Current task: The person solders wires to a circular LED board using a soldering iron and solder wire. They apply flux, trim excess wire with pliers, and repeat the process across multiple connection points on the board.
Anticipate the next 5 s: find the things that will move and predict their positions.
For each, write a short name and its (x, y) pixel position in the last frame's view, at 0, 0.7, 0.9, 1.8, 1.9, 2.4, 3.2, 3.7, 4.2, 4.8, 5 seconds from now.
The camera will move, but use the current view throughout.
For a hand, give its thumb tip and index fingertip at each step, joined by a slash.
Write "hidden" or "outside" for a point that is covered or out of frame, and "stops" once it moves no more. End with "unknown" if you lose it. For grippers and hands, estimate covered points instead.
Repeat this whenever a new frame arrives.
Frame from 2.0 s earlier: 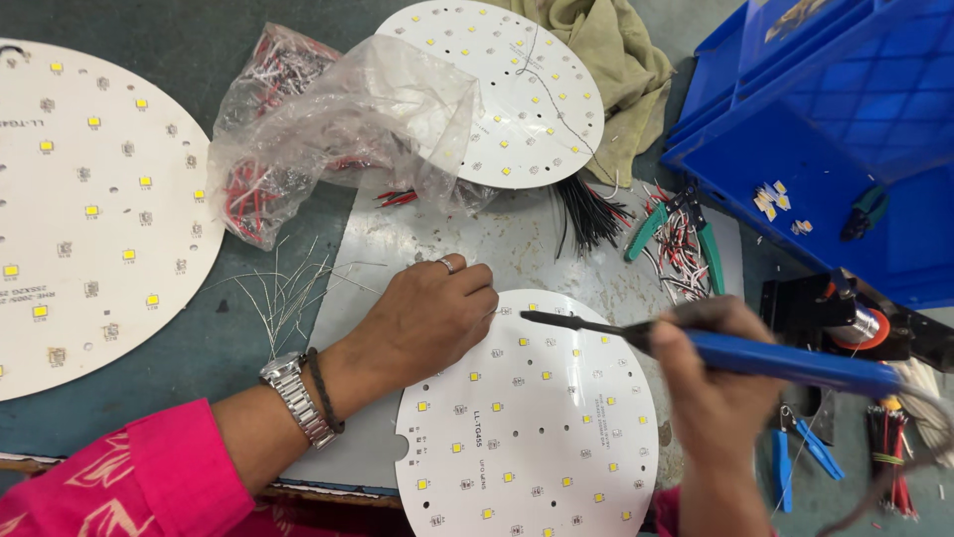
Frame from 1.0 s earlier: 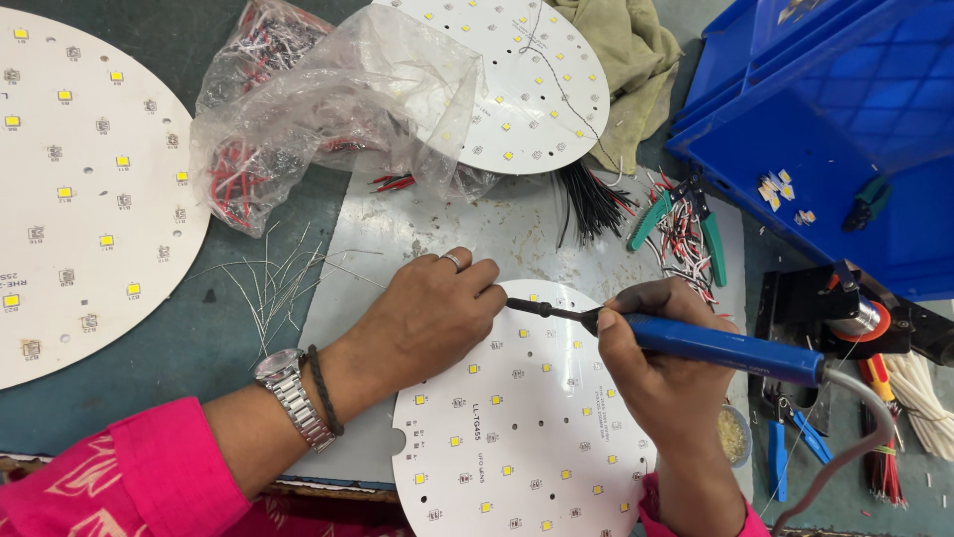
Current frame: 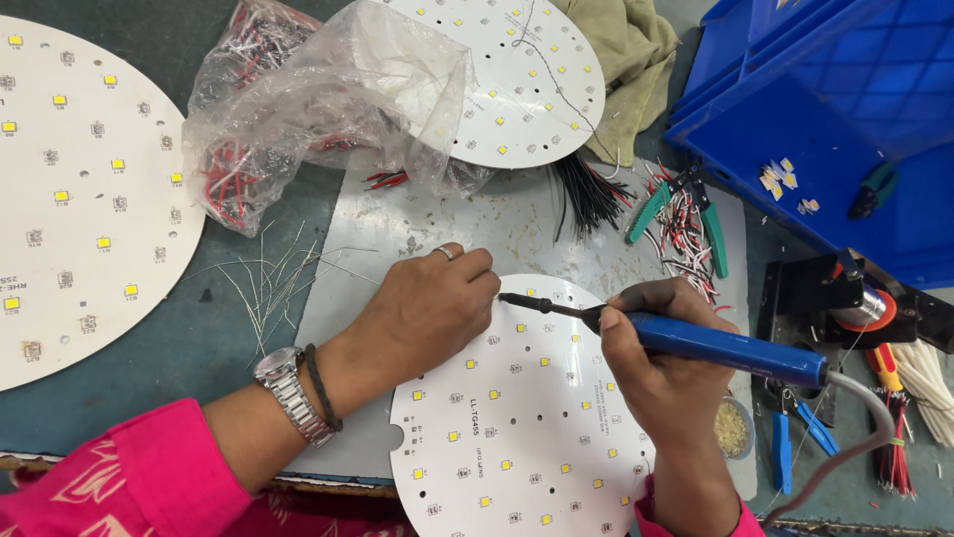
blue soldering iron: (671, 334) (693, 331) (680, 333) (676, 332) (698, 330) (858, 405) outside outside outside stops
left hand: (477, 300)/(471, 304) (486, 298)/(473, 292) (487, 299)/(475, 293) (480, 300)/(470, 300) (480, 300)/(470, 300) (464, 311)/(457, 301) (395, 272)/(391, 283) (415, 274)/(405, 282) (430, 277)/(418, 282) stops
right hand: (608, 312)/(621, 309) (629, 304)/(639, 303) (617, 309)/(629, 307) (615, 309)/(625, 306) (636, 306)/(644, 304) (801, 358)/(809, 359) (912, 511)/(904, 519) (811, 528)/(818, 534) (798, 499)/(804, 507) stops

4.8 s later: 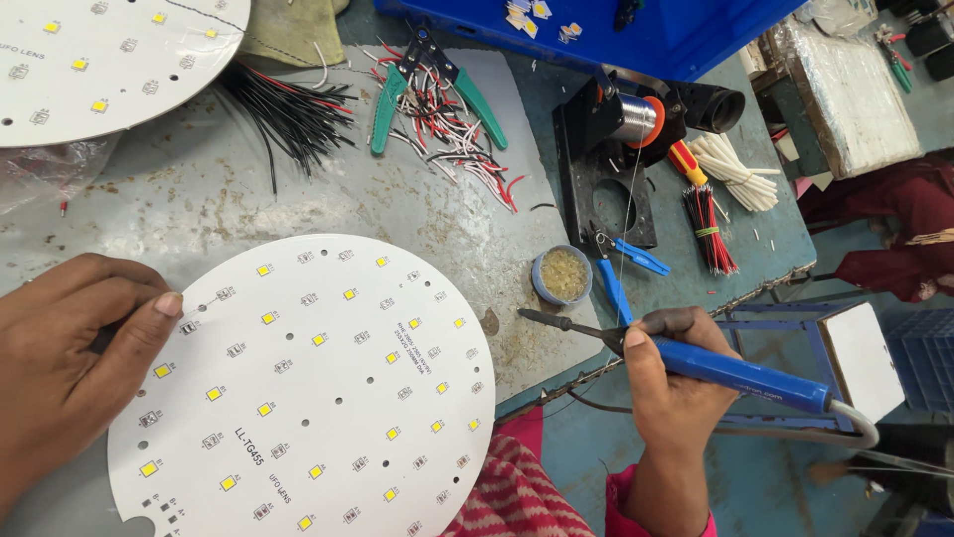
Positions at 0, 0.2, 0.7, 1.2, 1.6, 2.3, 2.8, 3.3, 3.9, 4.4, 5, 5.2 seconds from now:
blue soldering iron: (683, 359) (684, 359) (687, 358) (683, 355) (685, 352) (687, 341) (622, 286) (458, 253) (438, 248) (434, 252) (469, 237) (464, 246)
left hand: (174, 299)/(171, 306) (174, 298)/(173, 305) (175, 298)/(171, 302) (175, 298)/(171, 304) (176, 298)/(172, 304) (182, 300)/(173, 303) (227, 303)/(207, 278) (252, 299)/(226, 268) stops
right hand: (636, 330)/(646, 330) (636, 331)/(645, 331) (639, 330)/(649, 330) (637, 327)/(647, 328) (639, 326)/(648, 326) (651, 323)/(658, 321) (578, 267)/(588, 264) (387, 256)/(400, 245) (365, 251)/(382, 243) (358, 256)/(376, 248) (390, 239)/(405, 232) (386, 247)/(401, 237)

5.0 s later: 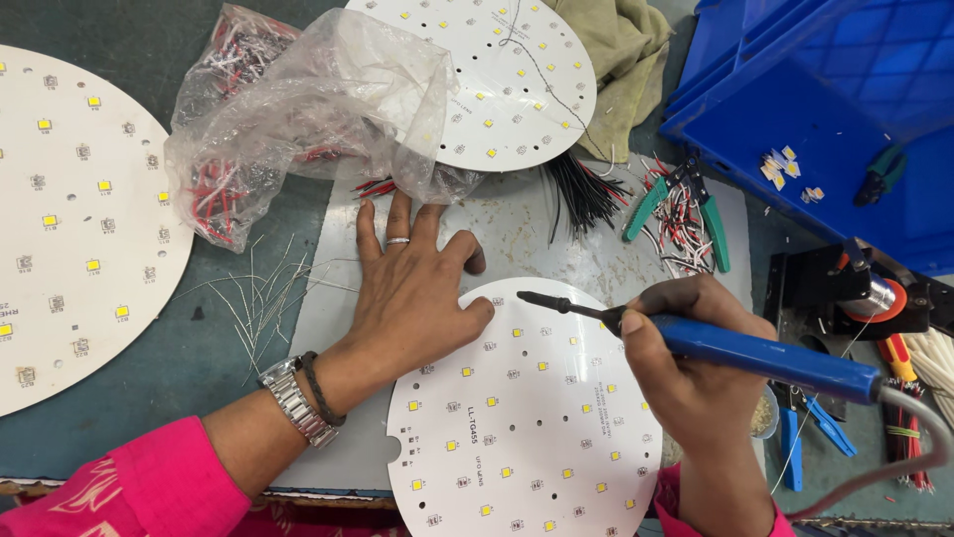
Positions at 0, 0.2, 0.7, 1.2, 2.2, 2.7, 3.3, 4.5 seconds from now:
blue soldering iron: (704, 340) (696, 346) (656, 343) (655, 342) (654, 341) (667, 341) (714, 364) (644, 352)
right hand: (630, 313)/(641, 312) (623, 317)/(635, 314) (587, 318)/(600, 316) (586, 317)/(598, 317) (587, 316)/(598, 315) (596, 312)/(609, 314) (645, 336)/(657, 331) (589, 318)/(600, 317)

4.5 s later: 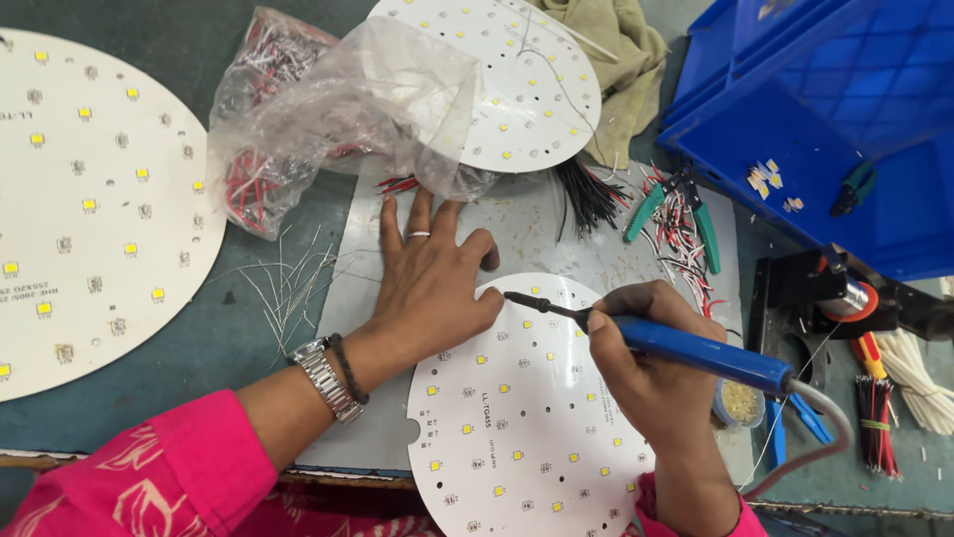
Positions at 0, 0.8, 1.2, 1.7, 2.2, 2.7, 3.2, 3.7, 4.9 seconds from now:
blue soldering iron: (653, 337) (910, 451) outside outside stops
blue-handled cutting pliers: (787, 415) (787, 415) (787, 415) (787, 415) (790, 428) (715, 516) (550, 474) (674, 362) (558, 285)
left hand: (492, 296)/(483, 270) (480, 288)/(474, 265) (434, 292)/(445, 261) (442, 295)/(449, 269) (440, 292)/(447, 265) (499, 378)/(505, 342) (494, 448)/(497, 449) (520, 329)/(516, 300) (487, 301)/(484, 303)
right hand: (595, 312)/(605, 311) (879, 403)/(889, 408) outside (850, 383)/(849, 364) (759, 462)/(820, 409) outside/(755, 527) (670, 499)/(703, 381) (891, 378)/(727, 250) (652, 268)/(592, 245)

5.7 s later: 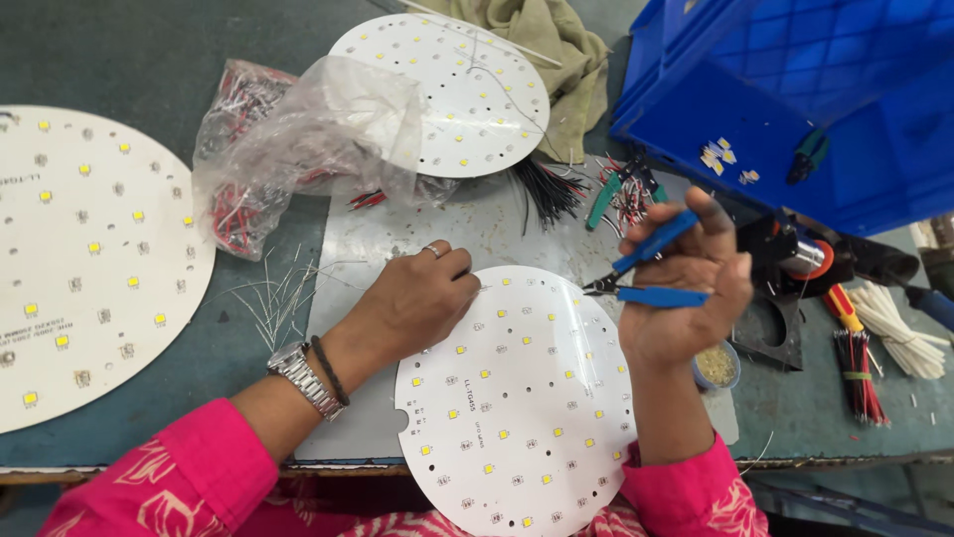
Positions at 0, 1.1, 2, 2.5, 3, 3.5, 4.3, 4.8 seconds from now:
blue-handled cutting pliers: (641, 274) (608, 234) stops
small round blue flux tin: (715, 365) (715, 365) (707, 362) (734, 423) (754, 430) (745, 443) (740, 399) (727, 356)
short piece of bare wire: hidden (556, 376) hidden hidden hidden (657, 398) hidden hidden
left hand: (464, 295)/(458, 295) (545, 385)/(539, 373) (622, 392)/(619, 377) (667, 395)/(673, 382) (669, 422)/(681, 404) (641, 401)/(636, 389) (508, 324)/(502, 316) (477, 272)/(472, 264)
right hand: (751, 260)/(689, 202) (553, 390)/(569, 375) (640, 373)/(724, 329) (623, 423)/(745, 394) (624, 426)/(750, 402) (614, 437)/(749, 405) (659, 404)/(772, 368) (723, 376)/(798, 342)

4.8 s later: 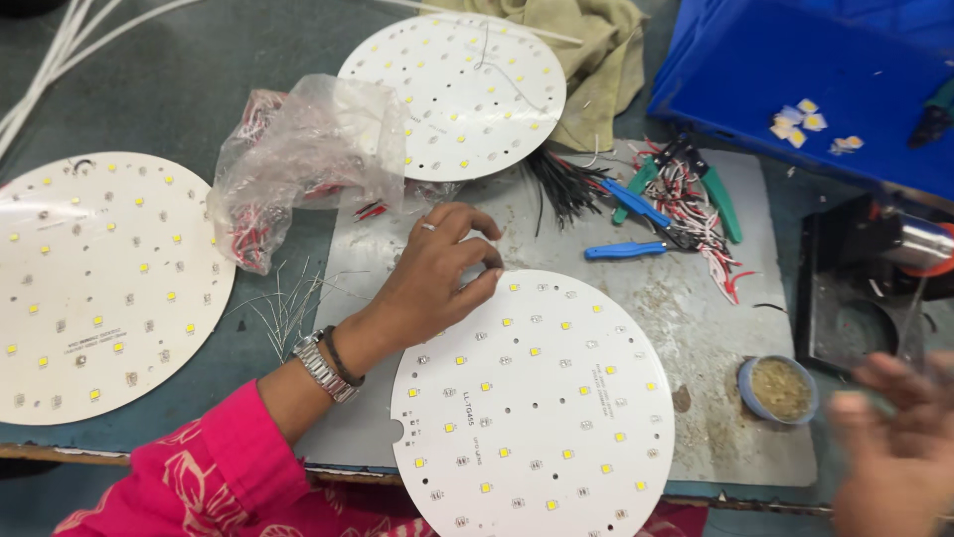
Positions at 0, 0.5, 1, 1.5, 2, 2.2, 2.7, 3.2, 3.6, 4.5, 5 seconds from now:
blue soldering iron: hidden hidden hidden (760, 323) (713, 312) (710, 312) (699, 313) (702, 314) (691, 315) (685, 325) (691, 326)
left hand: (492, 277)/(488, 269) (526, 298)/(519, 292) (522, 305)/(518, 303) (518, 302)/(516, 302) (519, 302)/(514, 304) (519, 303)/(514, 304) (521, 303)/(515, 304) (515, 302)/(514, 302) (527, 294)/(528, 281) stops
right hand: (808, 396)/(918, 357) (924, 347)/outside outside (710, 311)/(712, 302) (665, 300)/(667, 292) (654, 301)/(659, 293) (646, 300)/(649, 296) (650, 299)/(652, 294) (636, 299)/(640, 298) (635, 308)/(640, 306) (644, 308)/(647, 302)

